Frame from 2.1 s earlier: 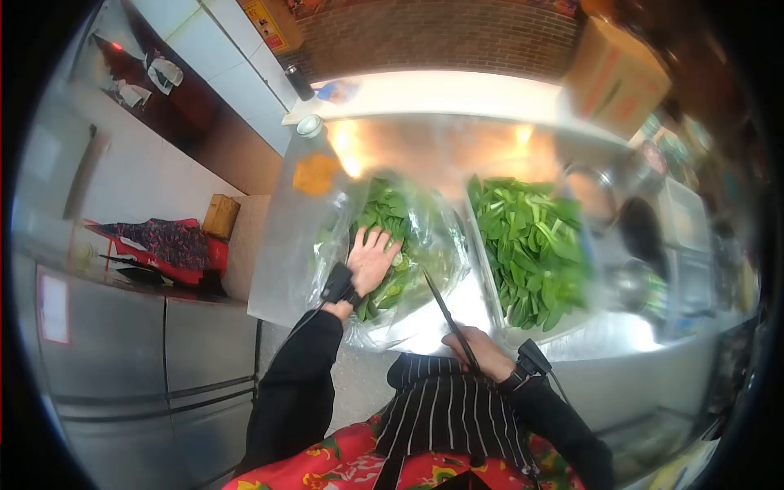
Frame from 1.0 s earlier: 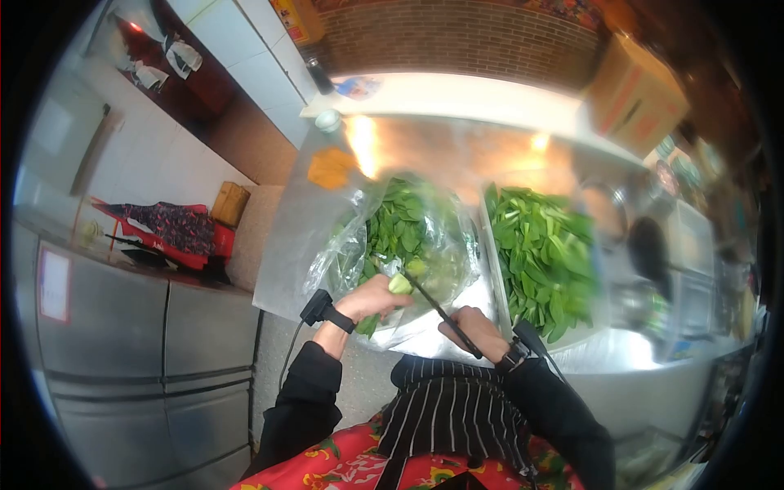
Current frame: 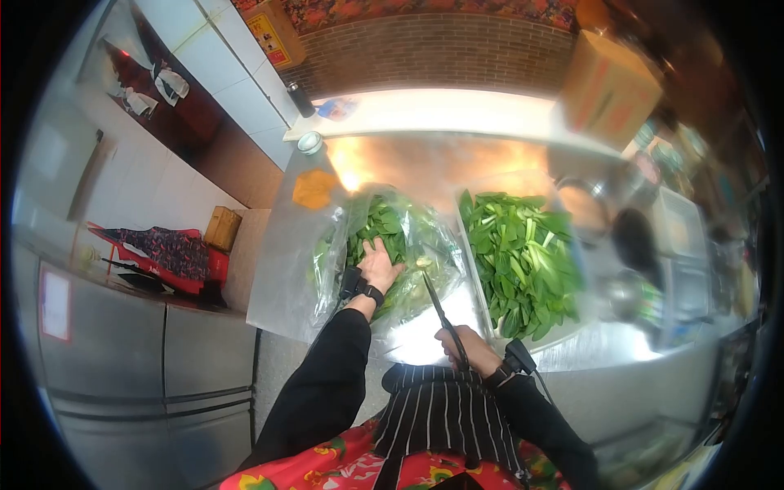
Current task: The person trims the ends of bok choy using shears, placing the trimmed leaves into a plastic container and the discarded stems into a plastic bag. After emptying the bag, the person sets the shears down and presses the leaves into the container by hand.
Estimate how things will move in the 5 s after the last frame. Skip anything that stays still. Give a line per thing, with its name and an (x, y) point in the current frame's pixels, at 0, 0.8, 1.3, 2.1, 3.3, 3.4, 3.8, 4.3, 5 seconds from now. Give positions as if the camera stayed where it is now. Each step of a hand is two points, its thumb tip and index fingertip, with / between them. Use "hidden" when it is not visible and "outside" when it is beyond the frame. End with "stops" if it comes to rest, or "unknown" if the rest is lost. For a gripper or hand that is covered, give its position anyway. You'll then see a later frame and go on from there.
black kitchen shears: (446, 322) (450, 324) (437, 330) (416, 315) (414, 317) (419, 321) (438, 329) (445, 315) (455, 312)
bok choy head: hidden (382, 286) (377, 287) (376, 295) (370, 294) (378, 286) (530, 240) stops
left hand: (394, 265)/(377, 243) (386, 275)/(374, 276) (385, 294)/(378, 278) (378, 295)/(383, 291) (374, 297)/(372, 288) (381, 285)/(378, 273) (477, 221)/(472, 208) (392, 261)/(391, 253) (403, 253)/(380, 237)
right hand: (438, 335)/(440, 343) (441, 339)/(450, 346) (427, 345)/(441, 346) (409, 327)/(416, 329) (407, 324)/(423, 333) (412, 329)/(428, 337) (426, 333)/(443, 342) (439, 326)/(447, 337) (448, 323)/(455, 337)

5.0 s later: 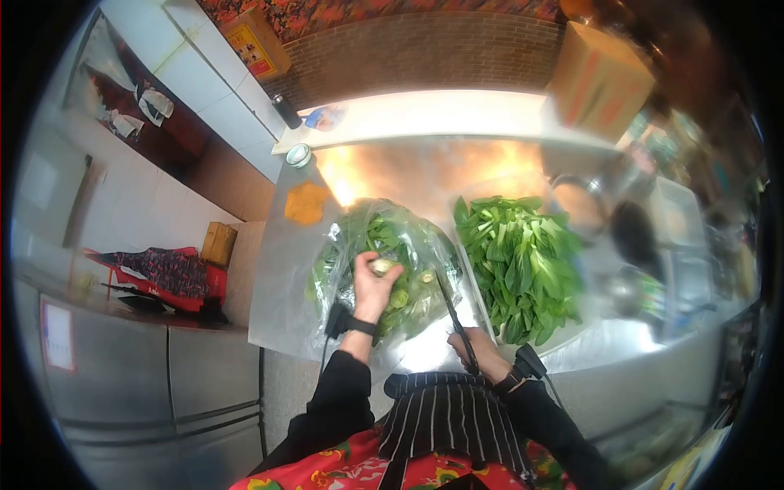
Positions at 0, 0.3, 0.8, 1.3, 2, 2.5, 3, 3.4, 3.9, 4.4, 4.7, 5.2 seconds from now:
black kitchen shears: (457, 325) (452, 319) (427, 325) (434, 336) (445, 333) (441, 338) (434, 341) (444, 337) (433, 342) (421, 327) (412, 328) (421, 339)
bok choy head: (386, 274) (375, 270) (387, 306) (455, 253) (514, 227) (514, 227) (514, 227) (514, 227) (514, 227) (514, 227) (514, 227) hidden
bok choy head: hidden hidden hidden hidden hidden hidden hidden (395, 293) (390, 310) (378, 305) (369, 304) (487, 234)
left hand: (401, 268)/(377, 253) (386, 264)/(379, 257) (388, 318)/(378, 305) (477, 264)/(468, 239) (396, 266)/(388, 255) (390, 238)/(381, 249) (365, 305)/(363, 284) (405, 297)/(397, 282) (395, 322)/(398, 308) (386, 307)/(390, 298) (376, 301)/(381, 302) (460, 220)/(467, 218)
right hand: (451, 336)/(459, 350) (442, 336)/(451, 338) (419, 341)/(433, 341) (428, 340)/(445, 350) (438, 350)/(444, 365) (427, 352)/(423, 362) (427, 360)/(430, 364) (435, 349)/(438, 357) (421, 359)/(436, 360) (411, 346)/(427, 345) (405, 342)/(421, 349) (409, 341)/(420, 359)

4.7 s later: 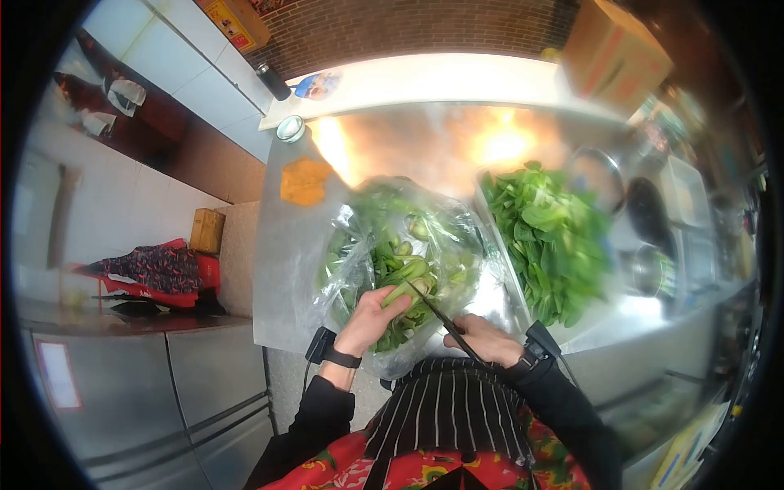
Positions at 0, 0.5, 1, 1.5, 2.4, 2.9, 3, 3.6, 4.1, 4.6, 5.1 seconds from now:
black kitchen shears: (448, 323) (455, 332) (473, 315) (464, 323) (466, 341) (472, 321) (476, 316) (476, 313) (482, 322) (478, 317) (466, 316)
bok choy head: (396, 299) (524, 215) (536, 201) hidden hidden hidden hidden hidden hidden hidden hidden
bok choy head: hidden hidden (405, 279) (409, 289) (460, 283) (562, 284) stops
large bok choy head: hidden hidden hidden hidden hidden hidden hidden (432, 232) (389, 242) (372, 255) (416, 287)
left hand: (410, 299)/(413, 297) (506, 203)/(507, 199) (418, 278)/(410, 263) (422, 297)/(409, 277) (491, 288)/(489, 273) (465, 251)/(459, 239) (415, 256)/(416, 243) (453, 250)/(433, 227) (391, 245)/(373, 225) (390, 262)/(373, 234) (416, 303)/(405, 277)
right hand: (444, 341)/(458, 344) (443, 336)/(455, 353) (466, 332)/(469, 344) (450, 346)/(465, 334) (454, 342)/(464, 353) (463, 332)/(466, 348) (466, 328)/(469, 344) (468, 326)/(468, 341) (471, 342)/(472, 331) (467, 347)/(477, 337) (452, 341)/(462, 325)

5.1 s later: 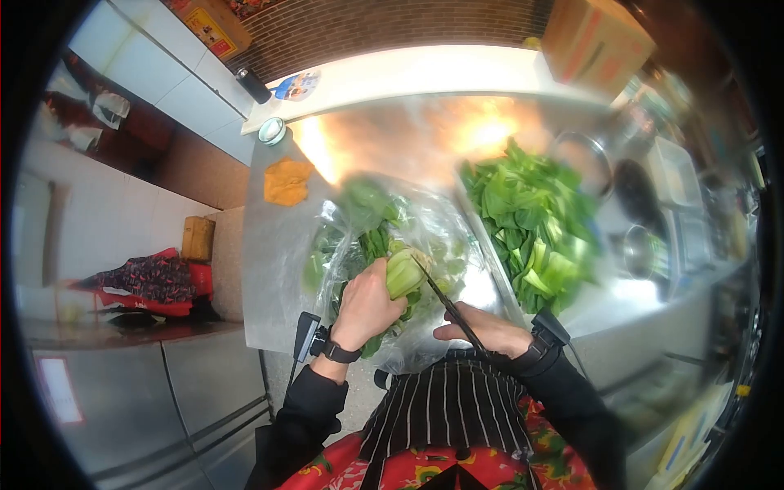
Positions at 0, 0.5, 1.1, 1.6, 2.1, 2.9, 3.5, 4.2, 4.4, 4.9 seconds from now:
black kitchen shears: (450, 306) (445, 313) (435, 305) (432, 302) (446, 306) (448, 335) (441, 327) (453, 297) (456, 299) (470, 307)
large bok choy head: (397, 279) (400, 285) (399, 285) (395, 290) (387, 287) (518, 243) (520, 231) stops
left hand: (399, 295)/(386, 270) (402, 303)/(385, 283) (398, 303)/(388, 286) (395, 302)/(386, 285) (400, 304)/(391, 262) (544, 242)/(537, 207) (539, 222)/(536, 187) (397, 245)/(405, 234) (402, 219)/(411, 205) (388, 219)/(386, 214)
right hand: (435, 332)/(448, 316) (436, 329)/(442, 329) (430, 325)/(444, 326) (429, 317)/(446, 320) (444, 324)/(448, 330) (437, 325)/(440, 329) (430, 329)/(434, 328) (443, 310)/(452, 316) (445, 308)/(454, 314) (459, 317)/(465, 325)

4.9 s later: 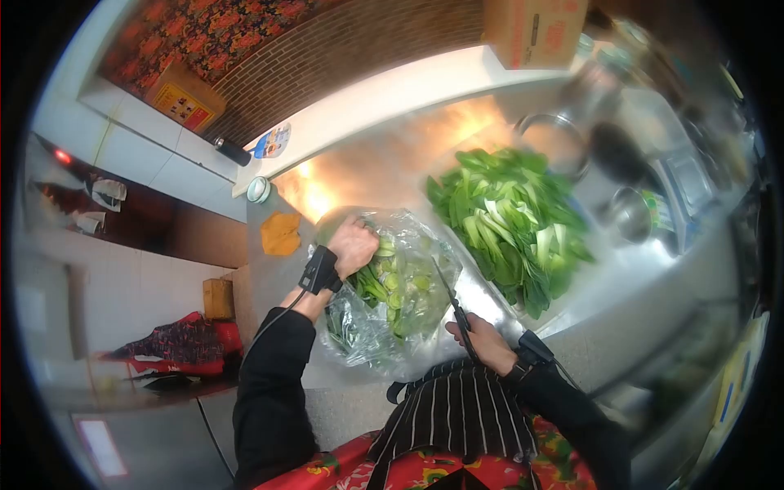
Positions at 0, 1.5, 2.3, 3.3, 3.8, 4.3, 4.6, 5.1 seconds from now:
black kitchen shears: (459, 315) (421, 324) (416, 325) (447, 334) (454, 316) (460, 311) (450, 318) (437, 316)
bok choy head: (369, 244) (373, 315) (374, 314) (496, 194) (496, 194) hidden hidden hidden
bok choy head: hidden hidden hidden hidden hidden (365, 229) (375, 250) (385, 292)
left hand: (366, 250)/(364, 245) (384, 327)/(382, 328) (384, 321)/(381, 323) (463, 188)/(439, 176) (377, 253)/(379, 246) (373, 234)/(376, 223) (381, 265)/(386, 235) (390, 299)/(375, 292)
right hand: (448, 326)/(460, 333) (411, 350)/(429, 336) (405, 346)/(425, 342) (438, 341)/(456, 345) (448, 328)/(457, 337) (455, 331)/(460, 338) (444, 337)/(455, 342) (431, 339)/(447, 329)

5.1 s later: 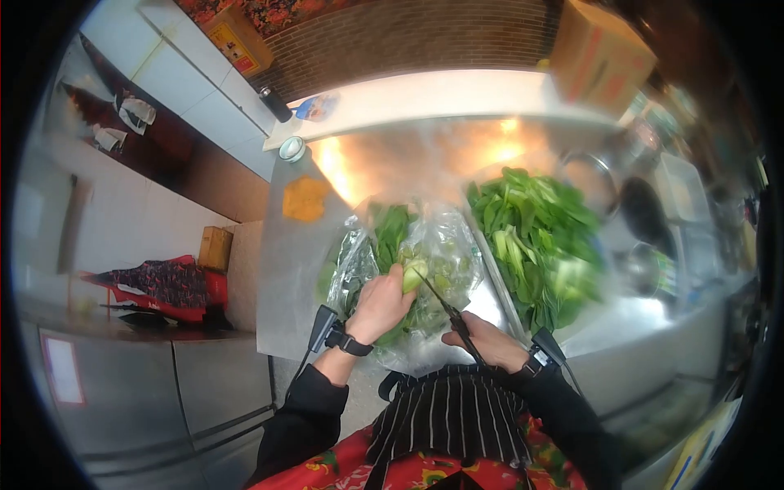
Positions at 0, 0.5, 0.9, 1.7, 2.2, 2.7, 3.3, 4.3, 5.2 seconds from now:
black kitchen shears: (454, 316) (445, 318) (452, 334) (454, 320) (456, 328) (443, 332) (444, 334) (465, 325) (439, 326)
bok choy head: (408, 281) (397, 284) (508, 239) (508, 239) (508, 239) (508, 239) hidden hidden hidden
small bok choy head: hidden hidden hidden (388, 264) (406, 269) (406, 290) (534, 214) hidden hidden
bok choy head: (391, 233) (391, 233) (391, 233) (391, 233) (391, 233) (391, 233) (391, 233) (417, 258) (399, 296)
left hand: (414, 288)/(400, 278) (400, 291)/(388, 284) (493, 196)/(486, 193) (393, 275)/(400, 264) (414, 281)/(403, 265) (415, 291)/(417, 296) (479, 209)/(475, 205) (428, 270)/(420, 244) (410, 309)/(407, 307)
right hand: (446, 337)/(459, 332) (438, 327)/(453, 343) (440, 336)/(454, 345) (444, 327)/(450, 342) (444, 340)/(456, 351) (431, 332)/(441, 349) (436, 339)/(448, 354) (453, 339)/(459, 344) (425, 342)/(437, 333)

